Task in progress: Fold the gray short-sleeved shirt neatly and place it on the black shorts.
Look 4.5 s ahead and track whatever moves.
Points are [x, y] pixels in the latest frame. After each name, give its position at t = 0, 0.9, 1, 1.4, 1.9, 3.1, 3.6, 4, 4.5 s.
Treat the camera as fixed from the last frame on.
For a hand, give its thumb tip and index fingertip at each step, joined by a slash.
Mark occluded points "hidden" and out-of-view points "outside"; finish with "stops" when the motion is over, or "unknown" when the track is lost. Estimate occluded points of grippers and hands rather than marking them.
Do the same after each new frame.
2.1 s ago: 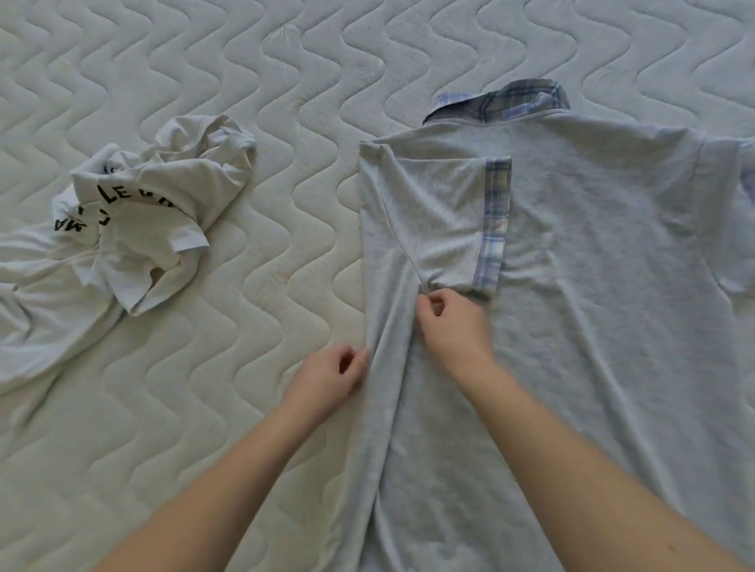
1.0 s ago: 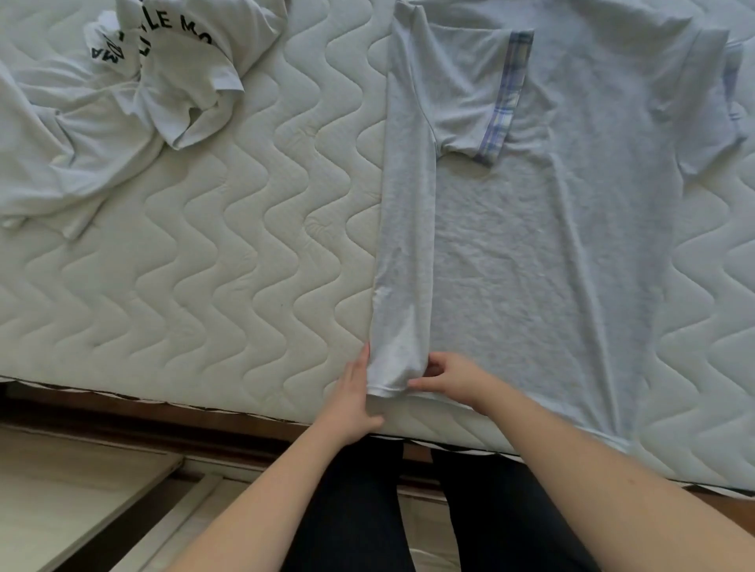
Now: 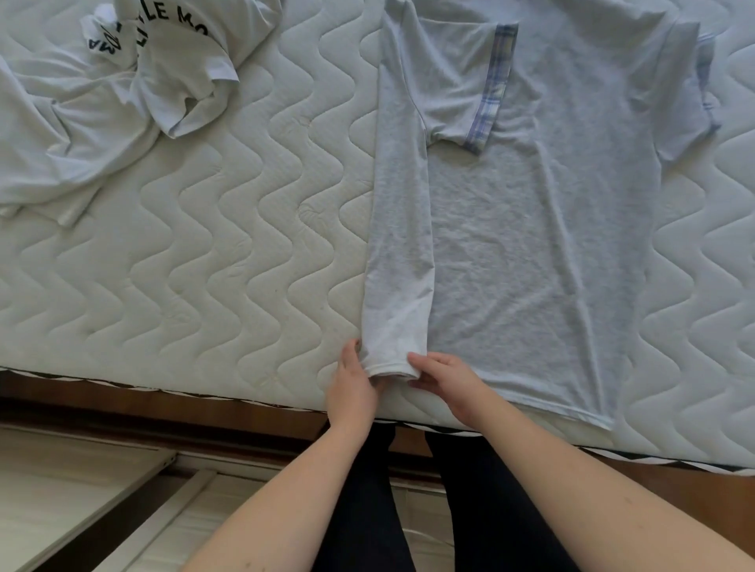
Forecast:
gray short-sleeved shirt with plaid trim: [513, 195] [518, 199] [519, 200] [521, 200] [519, 203] [513, 222] [521, 212] [524, 213] [521, 204]
left hand: [387, 368]/[359, 339] [377, 379]/[360, 344] [383, 377]/[360, 350] [368, 373]/[359, 344] [358, 392]/[359, 341] [367, 37]/[390, 19] [403, 5]/[389, 6] [407, 2]/outside [416, 5]/[391, 39]
right hand: [406, 358]/[398, 365] [414, 372]/[416, 393] [414, 374]/[409, 391] [419, 357]/[414, 369] [426, 376]/[437, 396] [482, 103]/[508, 101] [503, 75]/[500, 84] [506, 85]/[505, 79] [520, 102]/[534, 112]

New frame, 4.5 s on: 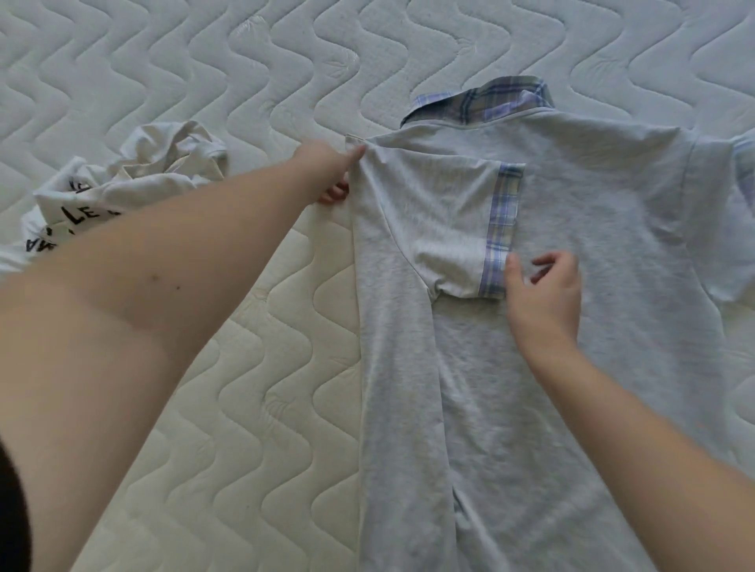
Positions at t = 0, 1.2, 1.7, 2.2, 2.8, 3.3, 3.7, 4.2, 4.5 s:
gray short-sleeved shirt with plaid trim: [537, 356] [535, 358] [535, 364] [535, 371] [531, 370] [530, 382] [530, 382] [521, 348] [545, 338]
left hand: [369, 150]/[348, 184] [370, 352]/[372, 365] [398, 508]/[390, 492] outside outside [410, 472]/[405, 455] [502, 327]/[504, 284] [648, 213]/[656, 177] outside/[715, 132]
right hand: [512, 256]/[533, 264] [415, 487]/[416, 475] outside/[421, 563] outside outside [569, 464]/[564, 448] [698, 317]/[725, 296] [746, 232]/[729, 249] [745, 231]/[754, 235]

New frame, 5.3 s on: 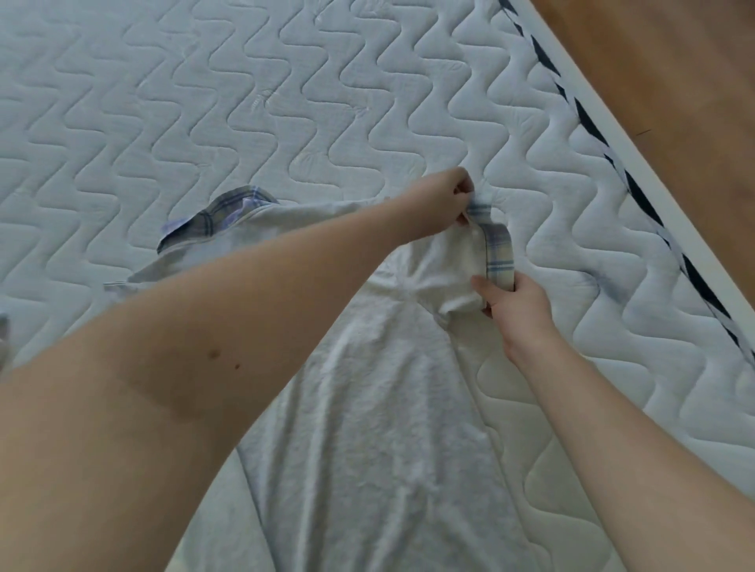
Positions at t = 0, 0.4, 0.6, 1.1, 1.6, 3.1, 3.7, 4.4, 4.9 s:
gray short-sleeved shirt with plaid trim: [330, 395] [318, 407] [318, 414] [297, 418] [289, 412] [300, 423] [293, 450] [281, 446] [278, 444]
left hand: [456, 196]/[467, 202] [438, 199]/[439, 202] [359, 246]/[378, 208] [238, 321]/[246, 295] [331, 228]/[316, 232] [422, 422]/[414, 428] [405, 453]/[410, 458] [399, 535]/[399, 515] [361, 543]/[362, 533]
right hand: [471, 277]/[474, 278] [470, 301]/[493, 288] [410, 330]/[431, 282] [292, 383]/[291, 355] [333, 354]/[341, 312] [475, 547]/[478, 477] outside outside outside

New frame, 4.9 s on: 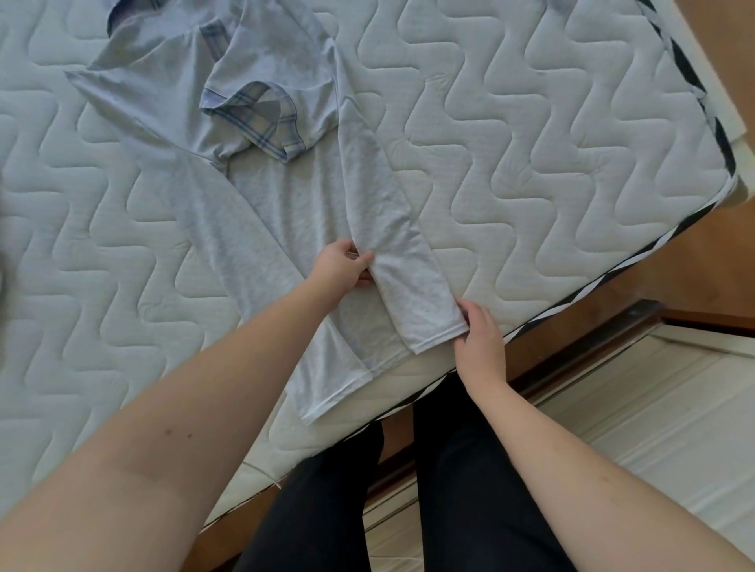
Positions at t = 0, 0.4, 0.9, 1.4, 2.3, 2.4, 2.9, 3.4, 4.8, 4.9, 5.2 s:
gray short-sleeved shirt with plaid trim: [283, 189] [284, 191] [286, 192] [285, 190] [284, 189] [288, 191] [280, 182] [286, 183] [270, 175] stops
left hand: [369, 255]/[368, 254] [384, 245]/[384, 252] [436, 281]/[441, 283] [434, 267]/[433, 272] [370, 250]/[364, 265] [355, 233]/[354, 247] [290, 148]/[287, 152] [243, 66]/[226, 85] [290, 137]/[299, 170] [316, 160]/[316, 178] [319, 180]/[321, 186]
right hand: [460, 331]/[454, 301] [466, 323]/[460, 308] [431, 328]/[458, 294] [458, 307]/[459, 298] [477, 328]/[477, 306] [475, 311]/[472, 291] [392, 216]/[385, 198] [302, 147]/[314, 153] [358, 170]/[356, 156] [364, 163]/[361, 151] [373, 173]/[367, 158]

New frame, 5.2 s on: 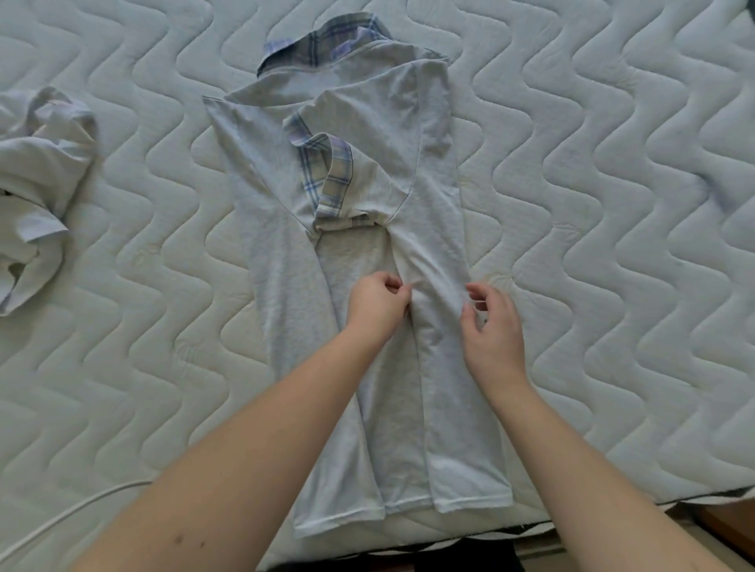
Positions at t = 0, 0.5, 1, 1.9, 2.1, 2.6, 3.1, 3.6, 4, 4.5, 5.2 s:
gray short-sleeved shirt with plaid trim: [360, 259] [359, 256] [358, 252] [357, 259] [357, 259] [340, 268] [331, 274] [336, 275] [342, 272] [354, 266] [354, 266]
left hand: [407, 285]/[407, 292] [433, 326]/[429, 326] [453, 425]/[445, 416] [352, 434]/[343, 457] [283, 427]/[274, 430] [291, 490]/[305, 491] [293, 508]/[275, 468] [284, 544]/[281, 493] [291, 544]/[291, 497] [290, 371]/[282, 379] [274, 215]/[283, 224]
right hand: [468, 307]/[467, 288] [461, 332]/[478, 308] [467, 409]/[471, 398] [456, 447]/[476, 443] [370, 450]/[382, 446] [328, 510]/[322, 502] [333, 493]/[323, 501] [339, 503]/[350, 523] [356, 504]/[370, 524] [329, 372]/[340, 364] [343, 228]/[349, 217]

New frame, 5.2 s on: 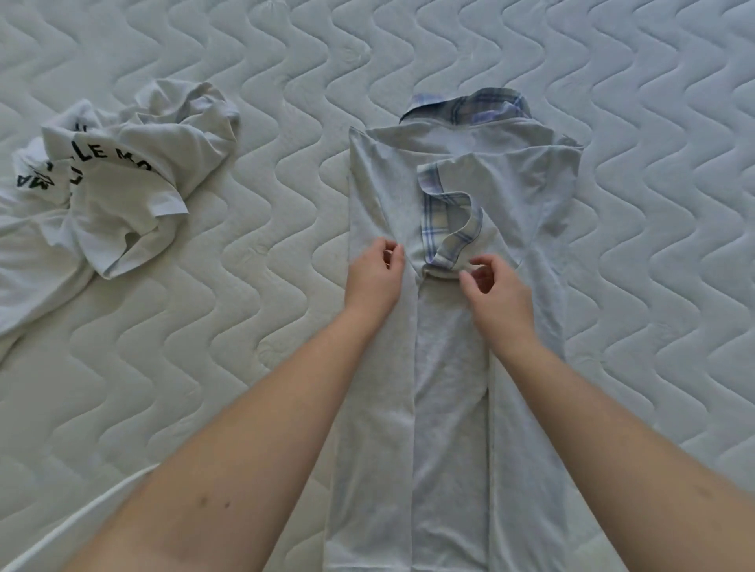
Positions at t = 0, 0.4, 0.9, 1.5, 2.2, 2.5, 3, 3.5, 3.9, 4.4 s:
left hand: [398, 246]/[399, 255] [448, 166]/[417, 182] [430, 161]/[408, 160] [424, 197]/[425, 221] [450, 272]/[444, 271] [435, 269]/[417, 286] [498, 160]/[486, 141] [473, 146]/[462, 153] [482, 156]/[462, 140] [482, 155]/[460, 139]
right hand: [461, 274]/[466, 265] [452, 270]/[456, 270] [459, 269]/[460, 267] [463, 281]/[472, 275] [491, 264]/[478, 240] [485, 273]/[463, 251] [539, 177]/[537, 153] [557, 136]/[566, 169] [564, 169]/[575, 158] [548, 140]/[549, 148]

